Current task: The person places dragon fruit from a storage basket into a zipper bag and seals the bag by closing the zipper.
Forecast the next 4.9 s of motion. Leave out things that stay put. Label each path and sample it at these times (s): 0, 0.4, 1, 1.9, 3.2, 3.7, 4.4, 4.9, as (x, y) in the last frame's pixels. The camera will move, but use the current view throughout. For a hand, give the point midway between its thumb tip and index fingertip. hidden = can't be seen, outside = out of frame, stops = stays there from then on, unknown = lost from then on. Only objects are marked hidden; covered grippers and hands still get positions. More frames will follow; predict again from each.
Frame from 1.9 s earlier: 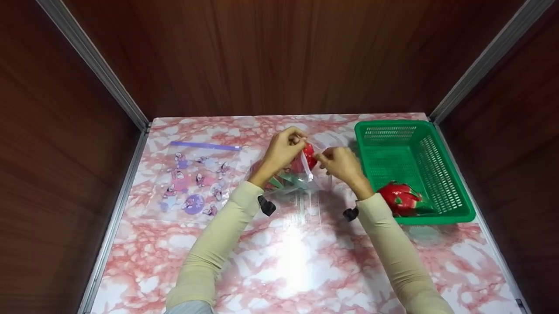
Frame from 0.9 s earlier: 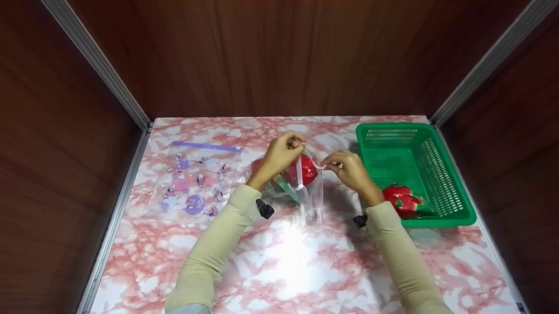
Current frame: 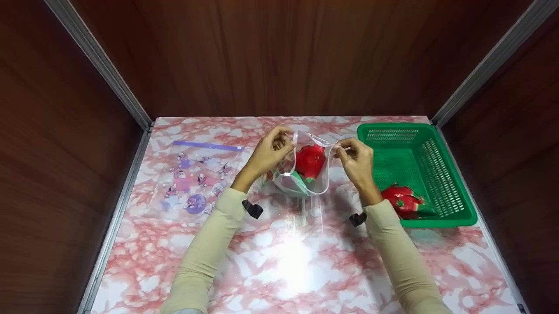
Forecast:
left hand: (299, 137) (301, 169) (291, 155) (275, 137) (281, 137) (283, 138) stops
right hand: (340, 144) (342, 140) (347, 134) (359, 131) (362, 127) (345, 112) (308, 107) (289, 116)

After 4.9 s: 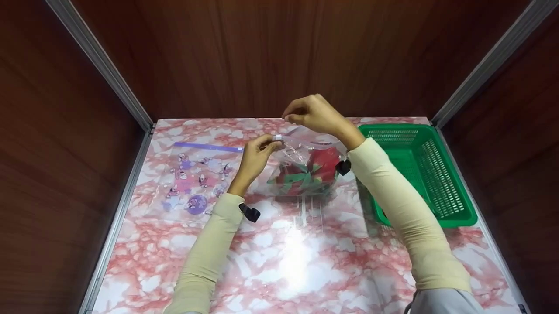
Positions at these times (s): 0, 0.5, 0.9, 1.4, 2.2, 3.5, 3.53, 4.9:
clear zipper bag of dragon fruit: (306, 166) (306, 167) (305, 167) (305, 167) (304, 167) (302, 168) (302, 168) (294, 167)
left hand: (286, 140) (285, 140) (284, 140) (283, 138) (283, 138) (276, 140) (276, 140) (264, 139)
right hand: (289, 117) (280, 129) (279, 134) (281, 132) (283, 135) (296, 137) (296, 137) (308, 138)

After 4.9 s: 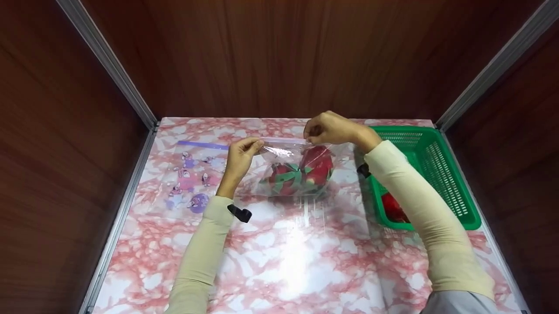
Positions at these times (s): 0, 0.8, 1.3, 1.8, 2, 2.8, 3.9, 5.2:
left hand: (268, 139) (266, 139) (265, 141) (263, 141) (261, 140) (258, 141) stops
right hand: (312, 138) (318, 139) (324, 139) (331, 139) (337, 138) (346, 136) (341, 134) (321, 165)

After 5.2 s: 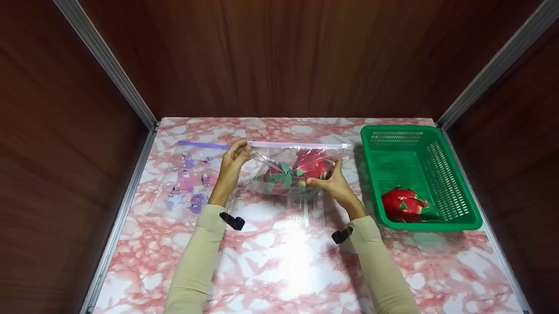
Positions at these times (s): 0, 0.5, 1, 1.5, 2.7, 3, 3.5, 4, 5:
clear zipper bag of dragon fruit: (296, 168) (296, 169) (298, 168) (295, 173) (302, 168) (302, 165) (301, 162) (305, 154) (307, 147)
left hand: (255, 143) (271, 172) (278, 170) (281, 181) (284, 173) (284, 173) (286, 168) (286, 161) (290, 153)
right hand: (321, 165) (322, 164) (320, 167) (320, 168) (327, 167) (327, 165) (327, 163) (332, 155) (333, 146)

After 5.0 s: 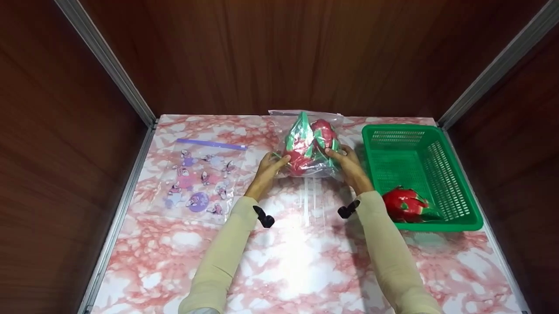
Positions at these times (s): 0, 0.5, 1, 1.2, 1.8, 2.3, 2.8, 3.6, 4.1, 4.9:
left hand: (290, 151) (288, 148) (289, 149) (289, 149) (289, 153) (285, 155) (287, 162) (287, 158) (287, 156) (269, 158)
right hand: (334, 145) (333, 141) (333, 140) (333, 142) (334, 145) (336, 149) (339, 158) (334, 153) (333, 149) (337, 153)

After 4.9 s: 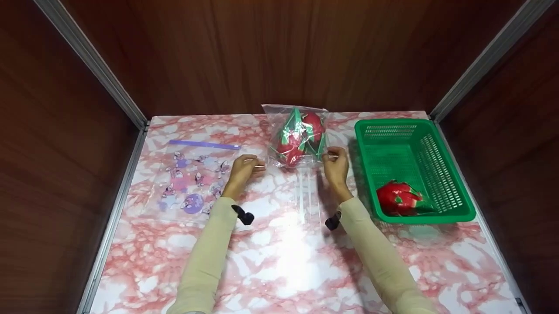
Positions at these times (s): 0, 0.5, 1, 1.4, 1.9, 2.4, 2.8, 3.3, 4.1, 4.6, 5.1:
purple cartoon-print zipper bag: (194, 181) (194, 181) (194, 181) (194, 181) (194, 181) (194, 181) (194, 181) (202, 181) (212, 185) (217, 190) (217, 187)
left hand: (263, 157) (248, 159) (227, 161) (214, 165) (201, 170) (187, 175) (179, 177) (179, 180) (176, 179) (182, 181) (182, 178)
right hand: (330, 150) (310, 156) (288, 165) (274, 171) (264, 177) (257, 181) (253, 183) (250, 184) (251, 185) (256, 186) (259, 184)

